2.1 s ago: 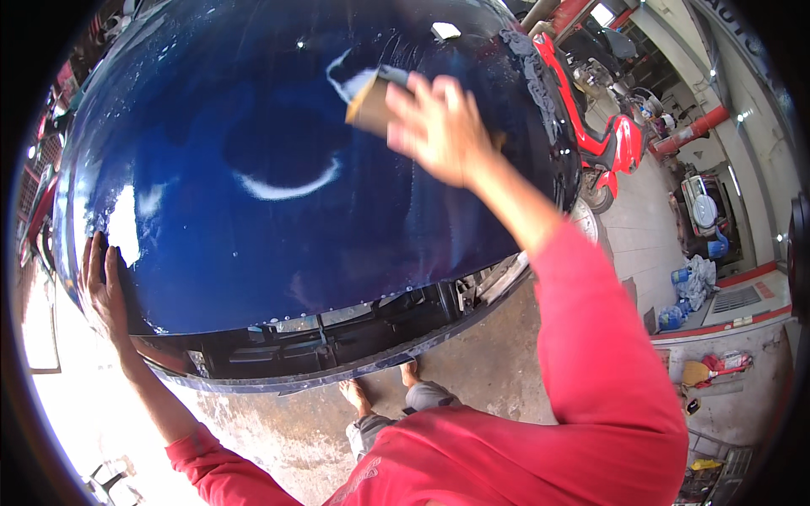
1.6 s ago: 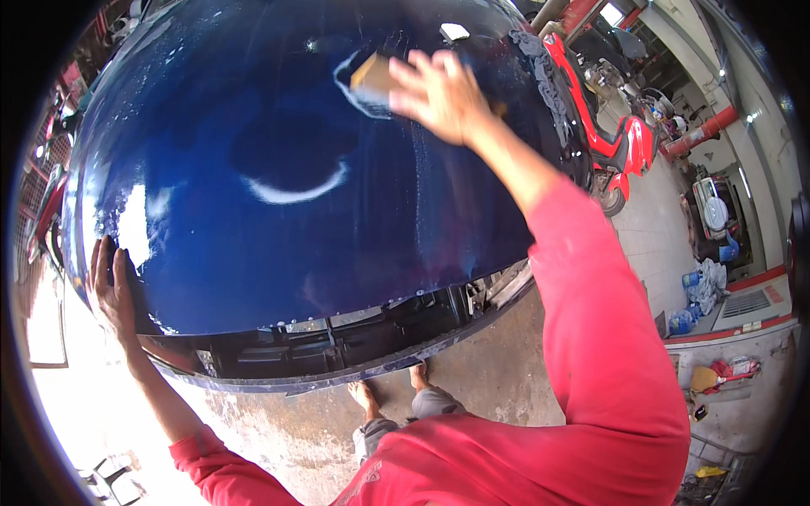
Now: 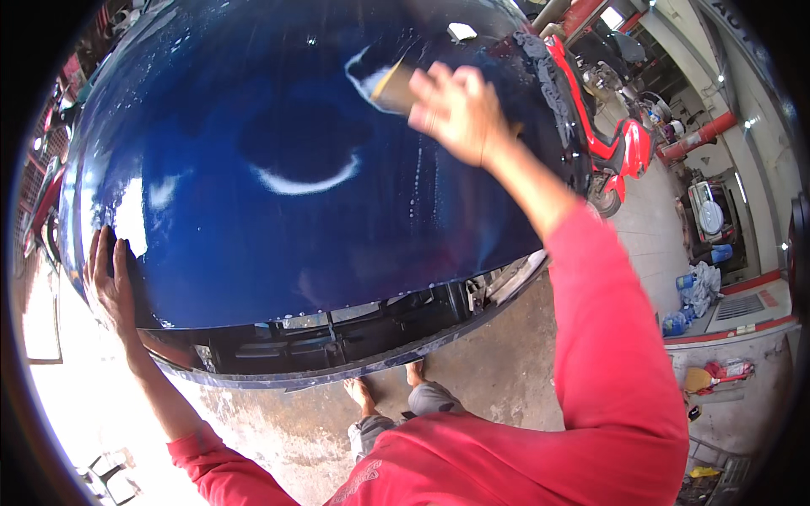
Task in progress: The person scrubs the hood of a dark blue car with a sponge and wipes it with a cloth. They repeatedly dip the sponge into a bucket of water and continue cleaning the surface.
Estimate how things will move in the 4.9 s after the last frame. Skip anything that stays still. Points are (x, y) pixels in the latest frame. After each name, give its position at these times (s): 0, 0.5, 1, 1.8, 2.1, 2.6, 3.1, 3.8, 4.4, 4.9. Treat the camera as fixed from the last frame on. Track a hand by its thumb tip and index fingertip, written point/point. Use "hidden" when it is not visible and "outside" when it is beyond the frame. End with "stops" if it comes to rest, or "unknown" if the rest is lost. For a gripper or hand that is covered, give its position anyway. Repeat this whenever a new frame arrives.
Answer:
tan and black sanding block: (438, 105) (400, 86) (459, 64) (488, 193) (448, 99) (560, 319) (570, 306) (612, 284) (606, 263) (563, 250)
left hand: (115, 243)/(102, 227) (117, 243)/(103, 226) (117, 244)/(103, 229) (113, 245)/(100, 230) (110, 243)/(101, 229) (461, 242)/(417, 183) (478, 174)/(422, 126) (592, 294)/(581, 267) (594, 271)/(586, 269) (561, 237)/(555, 240)
right hand: (408, 122)/(412, 78) (369, 104)/(374, 67) (440, 85)/(453, 60) (466, 207)/(465, 158) (422, 115)/(427, 79) (544, 333)/(559, 304) (560, 317)/(570, 292) (627, 282)/(600, 266) (615, 339)/(604, 335) (620, 338)/(612, 339)

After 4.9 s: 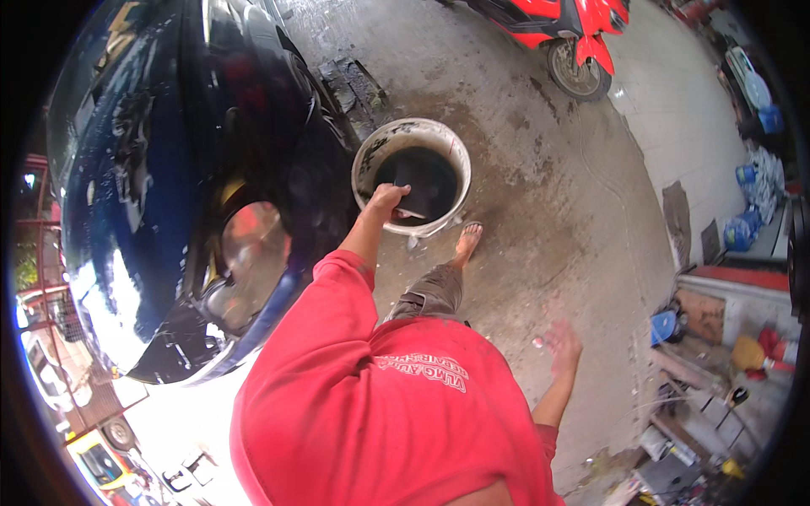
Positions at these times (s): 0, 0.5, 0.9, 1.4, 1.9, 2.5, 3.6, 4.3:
tan and black sanding block: (405, 210) (422, 208) (431, 200) (427, 193) (411, 177) (93, 254) (105, 232) (105, 232)
dark grey cloth: (133, 152) (133, 152) (133, 152) (133, 152) (133, 152) (133, 152) (157, 116) (425, 177)
left hand: (409, 188)/(407, 192) (423, 207)/(412, 210) (433, 194)/(420, 204) (437, 188)/(429, 202) (426, 180)/(418, 193) (115, 269)/(106, 285) (184, 97)/(159, 113) (411, 191)/(433, 206)
right hand: (563, 329)/(559, 323) (601, 290)/(600, 292) (561, 128)/(559, 129) (505, 73)/(506, 78) (358, 12)/(343, 15) (169, 84)/(148, 90) (189, 72)/(164, 82) (127, 86)/(116, 91)

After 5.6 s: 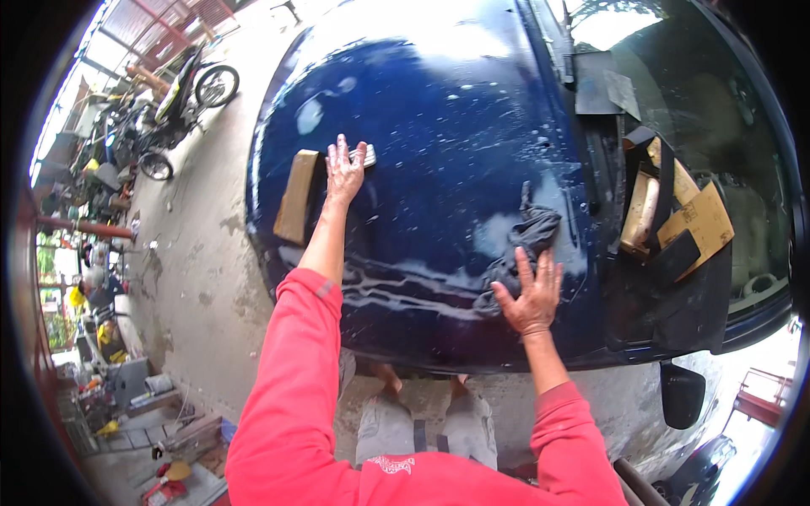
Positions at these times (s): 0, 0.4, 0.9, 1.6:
tan and black sanding block: (297, 196) (297, 196) (297, 196) (309, 184)
small white soap bar: (363, 157) (422, 196) (470, 213) (450, 275)
left hand: (375, 149)/(352, 132) (431, 213)/(439, 186) (488, 236)/(492, 205) (329, 194)/(302, 172)

